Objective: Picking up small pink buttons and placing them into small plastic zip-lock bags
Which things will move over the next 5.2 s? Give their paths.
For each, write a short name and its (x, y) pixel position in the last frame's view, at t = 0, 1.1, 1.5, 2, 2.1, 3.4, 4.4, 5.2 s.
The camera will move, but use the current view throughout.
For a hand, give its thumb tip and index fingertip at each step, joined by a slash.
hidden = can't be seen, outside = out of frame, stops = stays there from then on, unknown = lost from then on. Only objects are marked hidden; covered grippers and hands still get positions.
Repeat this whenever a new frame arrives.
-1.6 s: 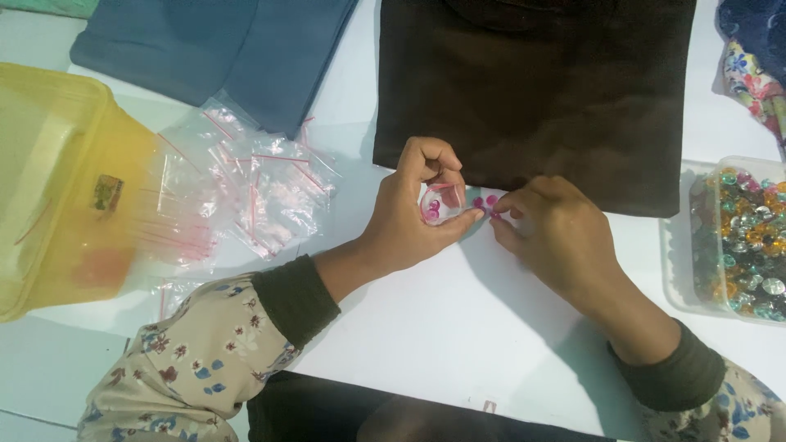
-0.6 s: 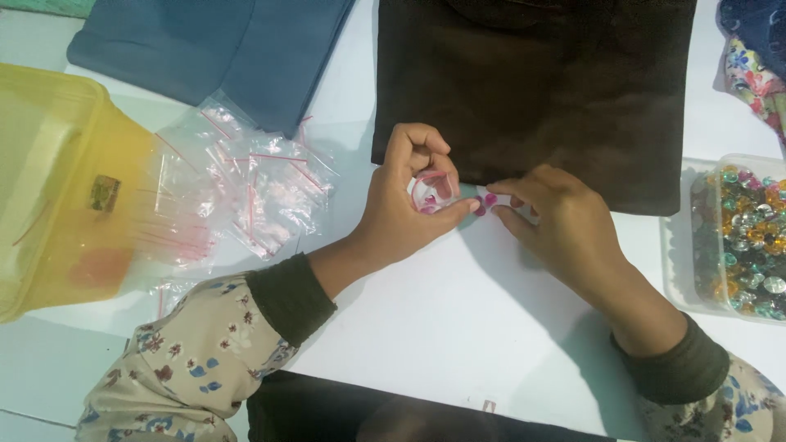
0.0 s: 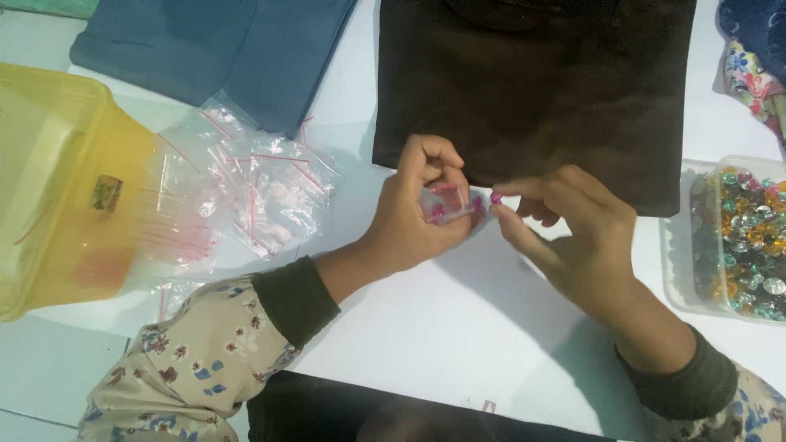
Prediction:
small clear zip-lock bag: (445, 203) (435, 199) (439, 201) (459, 230) (456, 221) (457, 229) (480, 219) (137, 296)
small pink button: (478, 203) (478, 203) (496, 202) hidden hidden hidden hidden hidden
left hand: (479, 208)/(456, 162) (478, 204)/(443, 155) (479, 206)/(447, 161) (500, 246)/(477, 199) (498, 243)/(473, 188) (501, 243)/(483, 175) (483, 199)/(496, 195) (52, 290)/(106, 273)
right hand: (497, 208)/(501, 190) (478, 220)/(492, 214) (495, 207)/(505, 199) (483, 235)/(500, 214) (507, 203)/(511, 198) (479, 228)/(478, 216) (516, 200)/(522, 172) (171, 280)/(180, 274)

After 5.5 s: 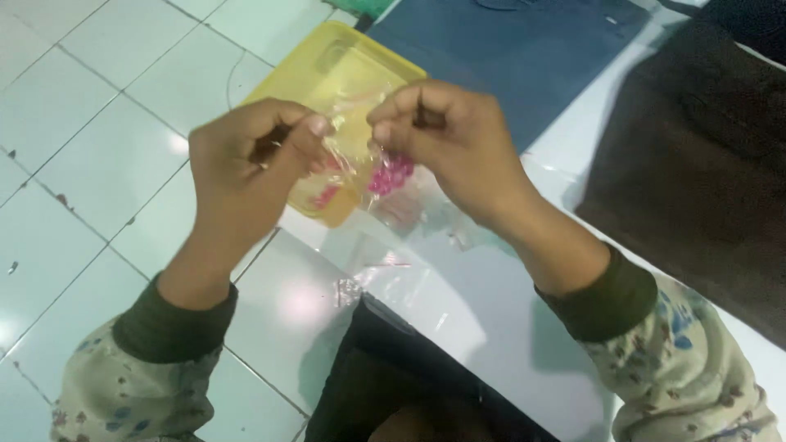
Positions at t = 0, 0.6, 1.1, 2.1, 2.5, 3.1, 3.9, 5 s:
small clear zip-lock bag: (368, 145) (453, 164) (466, 183) hidden hidden hidden hidden hidden
left hand: (329, 119)/(330, 140) (431, 124)/(435, 120) (438, 131)/(444, 119) (492, 164)/(499, 143) (554, 221)/(569, 220) outside outside outside
right hand: (379, 134)/(381, 131) (438, 140)/(431, 138) (448, 164)/(456, 158) (549, 153)/(544, 150) (592, 231)/(589, 227) outside outside outside

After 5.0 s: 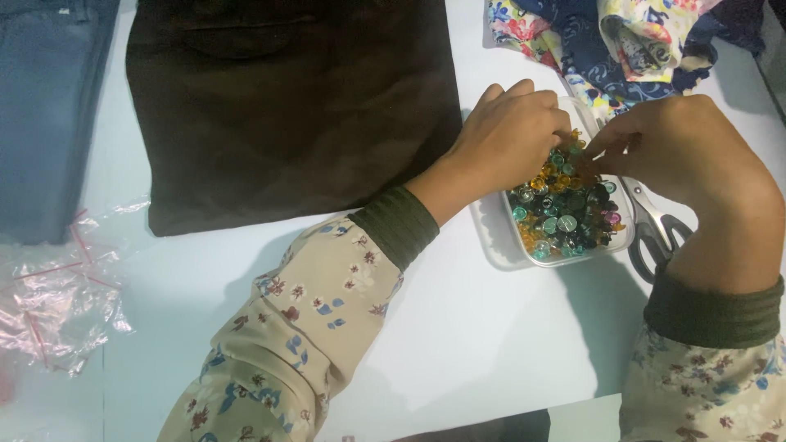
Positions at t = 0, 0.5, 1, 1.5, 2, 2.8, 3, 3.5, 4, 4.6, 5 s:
small pink button: hidden hidden hidden hidden hidden hidden hidden hidden (522, 98) (293, 247) (293, 249)
small pink button: hidden hidden (577, 121) (579, 128) (575, 123) (552, 120) (553, 114) (555, 100) (552, 91) (313, 241) (303, 250)
left hand: (554, 138)/(564, 141) (518, 136)/(568, 127) (516, 124)/(541, 127) (550, 136)/(557, 140) (531, 129)/(540, 141) (506, 122)/(517, 115) (507, 124)/(513, 128) (523, 119)/(520, 119) (523, 103)/(521, 87) (290, 266)/(285, 242) (286, 268)/(278, 240)
right hand: (605, 165)/(594, 162) (596, 171)/(573, 152) (583, 134)/(575, 123) (577, 143)/(578, 136) (594, 136)/(573, 128) (550, 129)/(553, 118) (540, 126)/(538, 111) (545, 111)/(553, 103) (535, 109)/(543, 89) (321, 250)/(309, 237) (312, 256)/(300, 242)

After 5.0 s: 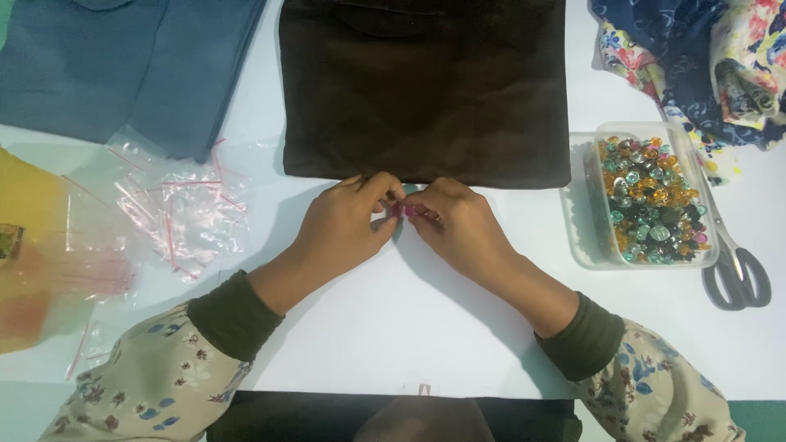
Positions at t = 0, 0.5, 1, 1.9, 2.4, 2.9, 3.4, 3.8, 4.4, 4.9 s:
left hand: (394, 224)/(398, 196) (458, 210)/(470, 184) (645, 157)/(667, 163) (637, 147)/(645, 164) (656, 183)/(653, 172) (633, 164)/(627, 165) (640, 170)/(633, 165) (652, 153)/(640, 155) (658, 146)/(645, 149) (672, 149)/(651, 145)
right hand: (417, 219)/(410, 204) (491, 181)/(484, 155) (700, 157)/(681, 150) (673, 173)/(659, 168) (696, 176)/(680, 159) (659, 179)/(655, 163) (676, 174)/(663, 154) (695, 158)/(682, 143) (692, 165)/(690, 173) (718, 155)/(693, 151)

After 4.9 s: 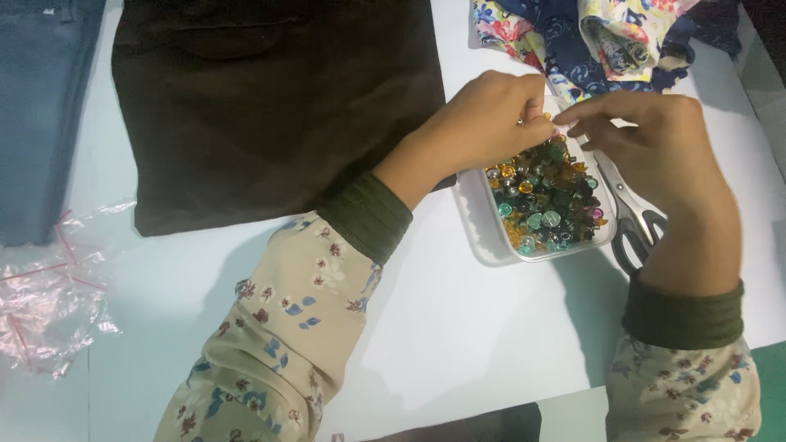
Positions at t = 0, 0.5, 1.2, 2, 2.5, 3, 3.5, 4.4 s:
left hand: (545, 125)/(524, 124) (543, 125)/(528, 122) (545, 110)/(526, 114) (555, 134)/(533, 135) (547, 112)/(533, 117) (537, 106)/(520, 107) (535, 117)/(519, 115) (264, 278)/(257, 271)
right hand: (589, 123)/(563, 124) (572, 153)/(544, 143) (570, 130)/(563, 111) (583, 143)/(582, 139) (568, 151)/(561, 146) (571, 128)/(556, 115) (557, 146)/(556, 130) (297, 273)/(297, 259)

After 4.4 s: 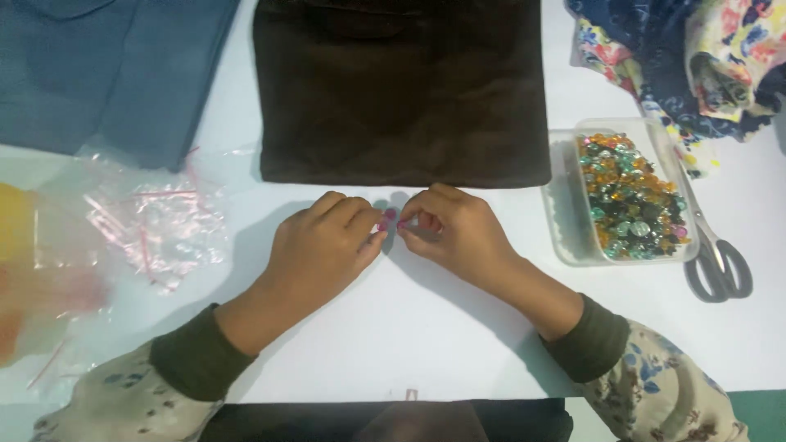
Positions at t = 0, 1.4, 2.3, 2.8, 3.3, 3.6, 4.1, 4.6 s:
small pink button: hidden hidden hidden hidden hidden hidden (661, 209) (454, 224)
small pink button: hidden hidden hidden hidden hidden hidden (683, 202) (479, 226)
left hand: (375, 232)/(372, 224) (630, 232)/(642, 216) (647, 214)/(640, 222) (640, 192)/(644, 198) (606, 211)/(609, 212) (614, 222)/(607, 218) (654, 215)/(654, 207) (453, 230)/(449, 222)
right hand: (404, 233)/(407, 220) (666, 234)/(655, 198) (679, 236)/(667, 223) (663, 212)/(666, 208) (657, 244)/(645, 225) (653, 237)/(650, 226) (677, 211)/(678, 199) (478, 231)/(475, 217)

